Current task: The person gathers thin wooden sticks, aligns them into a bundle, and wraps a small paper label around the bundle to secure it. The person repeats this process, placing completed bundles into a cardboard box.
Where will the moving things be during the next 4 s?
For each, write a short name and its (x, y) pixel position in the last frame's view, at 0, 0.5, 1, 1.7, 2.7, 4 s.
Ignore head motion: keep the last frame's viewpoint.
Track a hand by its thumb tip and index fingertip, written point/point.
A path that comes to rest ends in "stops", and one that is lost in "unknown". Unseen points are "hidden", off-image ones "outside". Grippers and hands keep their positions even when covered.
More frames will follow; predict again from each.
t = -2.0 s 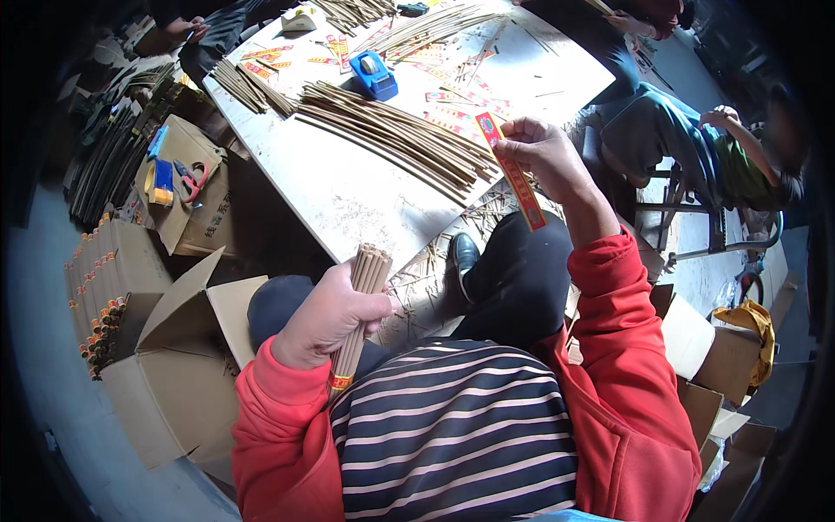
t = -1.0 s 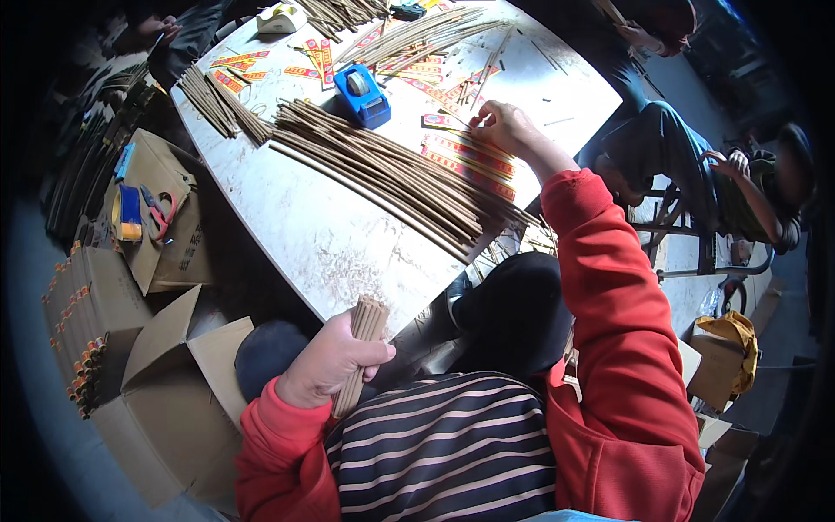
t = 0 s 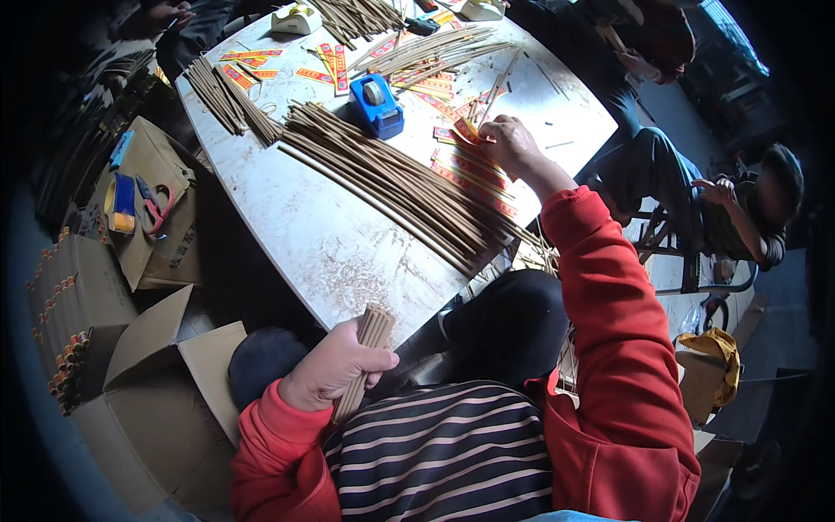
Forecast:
bundle of thin wooden sticks: (361, 363) (363, 362) (361, 360) (359, 359) (371, 434) (371, 460)
red and yellow paper label: (483, 146) (482, 145) (490, 123) (486, 147) (404, 386) (401, 390)
left hand: (398, 357)/(388, 348) (398, 356)/(390, 349) (395, 354)/(389, 348) (393, 354)/(389, 345) (415, 417)/(416, 379) (382, 415)/(407, 404)
right hand: (483, 147)/(483, 138) (486, 149)/(491, 147) (489, 116)/(493, 99) (463, 131)/(469, 114) (409, 403)/(416, 391) (406, 419)/(411, 390)

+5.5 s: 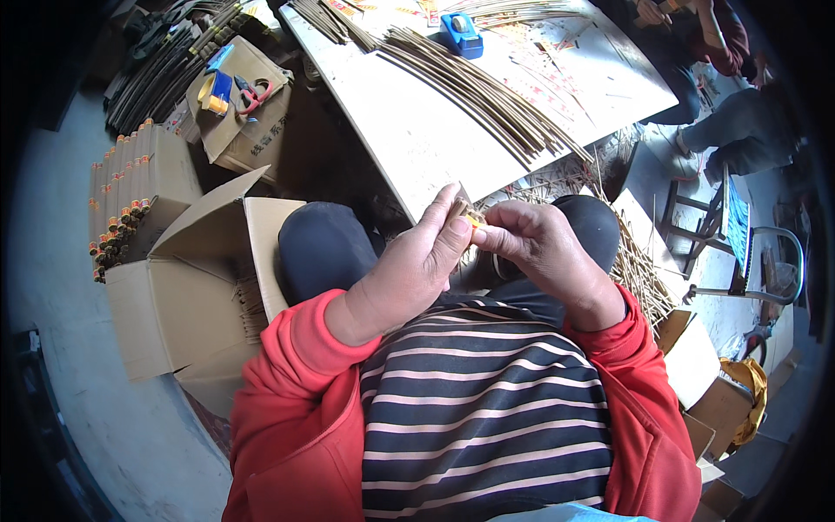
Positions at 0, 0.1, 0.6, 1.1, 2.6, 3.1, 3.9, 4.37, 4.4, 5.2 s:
bundle of thin wooden sticks: (431, 265) (435, 267) (465, 278) (473, 283) (463, 285) (462, 287) (446, 292) stops
red and yellow paper label: (474, 219) (480, 225) (500, 260) (495, 252) (502, 252) (500, 252) (492, 260) (494, 261) stops
left hand: (463, 220)/(454, 194) (471, 228)/(460, 194) (500, 253)/(483, 200) (516, 270)/(498, 227) (498, 246)/(502, 275) (496, 246)/(501, 273) (479, 244)/(500, 255) (484, 241)/(502, 250) (484, 241)/(501, 251) (472, 242)/(500, 259)
right hand: (474, 238)/(480, 241) (481, 243)/(484, 245) (507, 274)/(487, 253) (515, 292)/(498, 258) (508, 260)/(493, 239) (507, 256)/(491, 239) (500, 250)/(486, 234) (502, 254)/(490, 235) (501, 254)/(490, 236) (505, 267)/(488, 247)

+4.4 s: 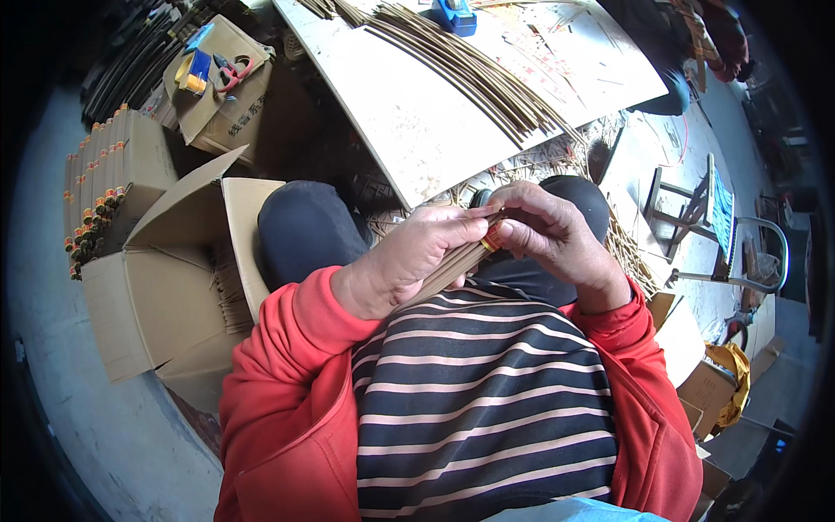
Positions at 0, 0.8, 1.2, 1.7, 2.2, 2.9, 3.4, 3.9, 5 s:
bundle of thin wooden sticks: (445, 271) (446, 272) (446, 270) (444, 267) (435, 265) (432, 264) stops
red and yellow paper label: (492, 239) (496, 241) (496, 243) (495, 245) (488, 245) (487, 241) (485, 235) (485, 236) (462, 214)
left hand: (482, 218)/(498, 229) (468, 219)/(496, 238) (464, 229)/(494, 237) (472, 209)/(492, 235) (468, 203)/(486, 236) (468, 200)/(484, 232) (468, 196)/(482, 230) (480, 211)/(489, 234) (479, 219)/(474, 222)
right hand: (502, 231)/(488, 212) (504, 245)/(488, 223) (505, 246)/(486, 226) (503, 245)/(485, 227) (497, 244)/(481, 226) (497, 246)/(482, 226) (498, 242)/(489, 228) (498, 246)/(489, 233) (478, 228)/(479, 222)

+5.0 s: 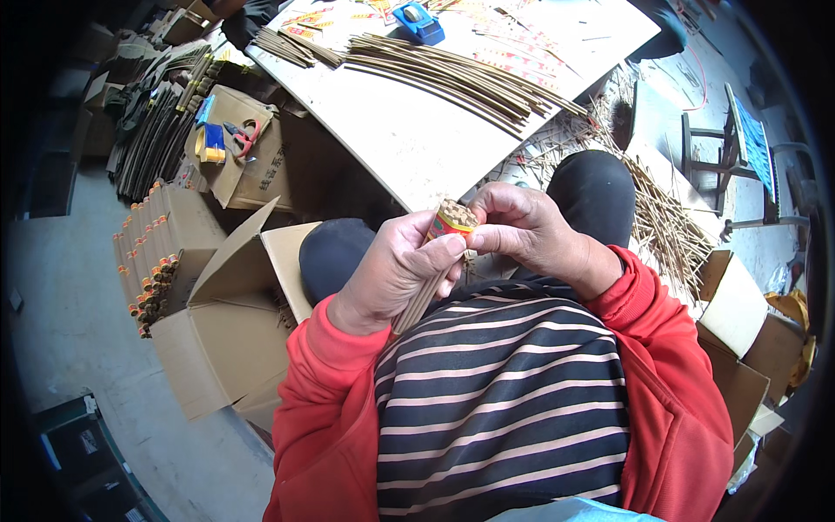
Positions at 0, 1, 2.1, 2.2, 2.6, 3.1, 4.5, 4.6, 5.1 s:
bundle of thin wooden sticks: (423, 282) (430, 295) (424, 290) (427, 288) (421, 290) (437, 292) (431, 271) stops
red and yellow paper label: (450, 230) (457, 245) (459, 250) (461, 247) (455, 245) (457, 241) (460, 233) (458, 231) (452, 235)
left hand: (459, 234)/(469, 233) (449, 239)/(466, 259) (442, 238)/(474, 245) (447, 237)/(476, 239) (453, 248)/(469, 222) (458, 252)/(465, 225) (474, 249)/(463, 220) stops
right hand: (468, 240)/(473, 232) (484, 259)/(444, 204) (464, 260)/(452, 206) (465, 256)/(454, 204) (463, 248)/(454, 203) (464, 250)/(451, 204) (479, 230)/(460, 200) (472, 233)/(456, 201) (474, 242)/(455, 197)

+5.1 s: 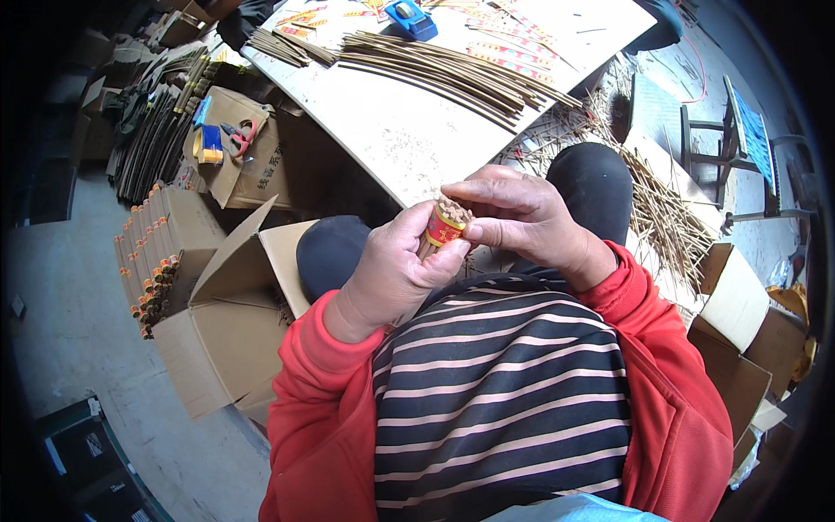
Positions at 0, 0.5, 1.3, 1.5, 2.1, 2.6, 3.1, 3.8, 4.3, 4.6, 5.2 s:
bundle of thin wooden sticks: (421, 265) (420, 260) (207, 166) (226, 155) (258, 146) (281, 141) (298, 129) (310, 125) (314, 126) (315, 127) (328, 144)
red and yellow paper label: (445, 230) (446, 224) (139, 136) (199, 138) (234, 126) (259, 119) (277, 107) (288, 100) (292, 97) (294, 98) (296, 108)
blue tape dispenser: (410, 21) (410, 21) (410, 21) (410, 21) (433, 21) (491, 14) (582, 65) (540, 49) (533, 42) stops
left hand: (461, 243)/(456, 217) (465, 238)/(454, 210) (120, 158)/(154, 113) (189, 143)/(205, 120) unknown
right hand: (467, 236)/(447, 191) (464, 231)/(447, 189) (458, 35)/(452, 32) (433, 15)/(437, 12) (455, 25)/(465, 17) (518, 16)/(527, 17) (603, 81)/(616, 85) (561, 54)/(569, 61) (579, 70)/(578, 75) (577, 72)/(573, 76) (569, 80)/(568, 83)

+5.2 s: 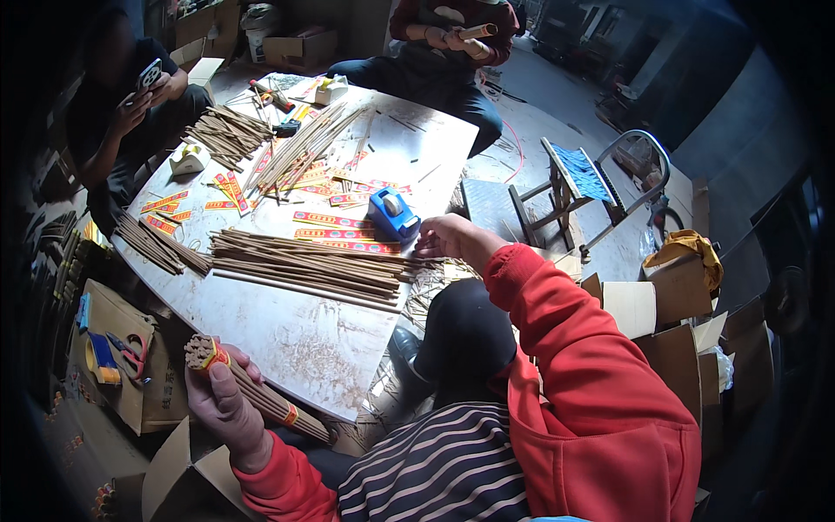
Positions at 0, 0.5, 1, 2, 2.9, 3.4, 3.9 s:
bundle of thin wooden sticks: (258, 394) (253, 404) (262, 400) (270, 390) (266, 408) (270, 411) (220, 469)
red and yellow paper label: (213, 360) (222, 353) (237, 339) (246, 339) (245, 354) (238, 354) hidden
left hand: (213, 365)/(214, 340) (235, 352)/(231, 341) (256, 344)/(241, 325) (265, 334)/(254, 323) (215, 368)/(259, 335) (201, 357)/(249, 335) unknown
right hand: (418, 232)/(417, 234) (355, 266)/(358, 266) (249, 366)/(251, 354) (252, 339)/(268, 319) (252, 352)/(264, 333) (242, 338)/(240, 329) (314, 281)/(317, 288)

